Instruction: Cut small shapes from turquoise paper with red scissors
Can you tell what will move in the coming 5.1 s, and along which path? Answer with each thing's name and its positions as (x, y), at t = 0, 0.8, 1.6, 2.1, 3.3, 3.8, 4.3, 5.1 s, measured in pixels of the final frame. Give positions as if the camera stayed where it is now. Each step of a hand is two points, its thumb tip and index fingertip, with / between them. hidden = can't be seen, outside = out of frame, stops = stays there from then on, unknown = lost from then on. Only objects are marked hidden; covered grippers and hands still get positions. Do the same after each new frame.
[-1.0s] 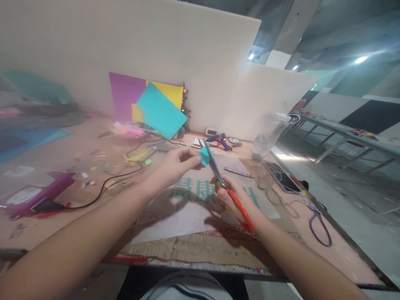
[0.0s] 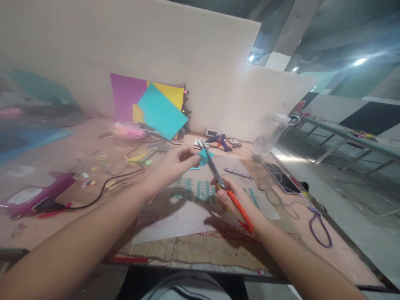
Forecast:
left hand: (204, 157)/(197, 162) (203, 158)/(196, 163) (208, 161)/(198, 168) (211, 165)/(203, 171) (206, 162)/(199, 169) (203, 161)/(197, 168) stops

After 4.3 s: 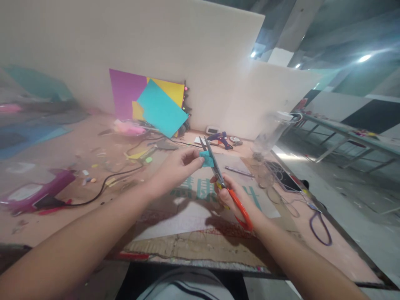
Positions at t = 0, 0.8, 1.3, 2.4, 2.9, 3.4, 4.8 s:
left hand: (204, 159)/(197, 167) (202, 157)/(197, 164) (201, 155)/(198, 161) (207, 155)/(201, 159) (208, 162)/(202, 167) stops

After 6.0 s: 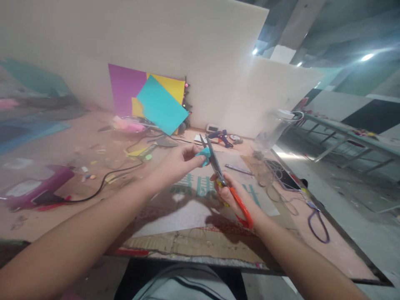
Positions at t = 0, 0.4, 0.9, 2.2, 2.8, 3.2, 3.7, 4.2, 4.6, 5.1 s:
left hand: (207, 157)/(202, 162) (207, 158)/(201, 163) (207, 156)/(202, 161) (206, 158)/(204, 160) (206, 155)/(203, 161) (207, 154)/(203, 160) (205, 153)/(201, 159) (205, 153)/(201, 159) (210, 161)/(207, 168) (211, 160)/(210, 169)

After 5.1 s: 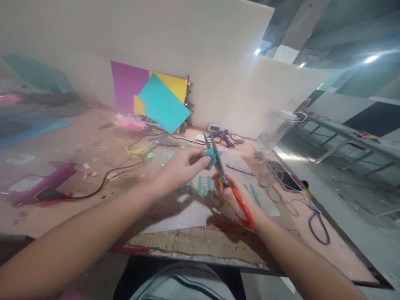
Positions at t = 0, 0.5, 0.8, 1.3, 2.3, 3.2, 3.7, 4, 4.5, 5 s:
small turquoise paper piece: (212, 157) (213, 157) (212, 157) (211, 156) (208, 154) (206, 149) (209, 153) (209, 154) (208, 152) (206, 150)
left hand: (213, 159)/(212, 168) (211, 160)/(210, 170) (211, 159)/(208, 169) (209, 157)/(206, 167) (210, 155)/(206, 163) (211, 152)/(203, 159) (215, 156)/(206, 164) (215, 157)/(206, 165) (212, 153)/(204, 160) (209, 150)/(201, 157)

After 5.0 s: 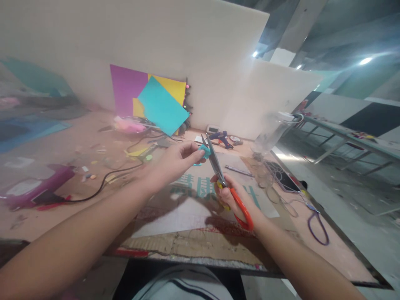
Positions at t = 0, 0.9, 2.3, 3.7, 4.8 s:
left hand: (207, 152)/(200, 159) (208, 152)/(201, 157) (204, 149)/(196, 156) (205, 152)/(200, 159) (209, 156)/(205, 169)

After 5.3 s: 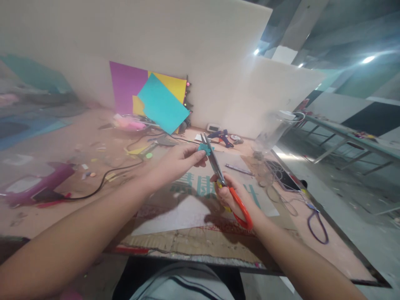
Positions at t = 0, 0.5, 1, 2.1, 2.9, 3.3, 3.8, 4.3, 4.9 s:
left hand: (208, 153)/(203, 165) (207, 152)/(202, 163) (205, 150)/(200, 160) (206, 147)/(198, 155) stops

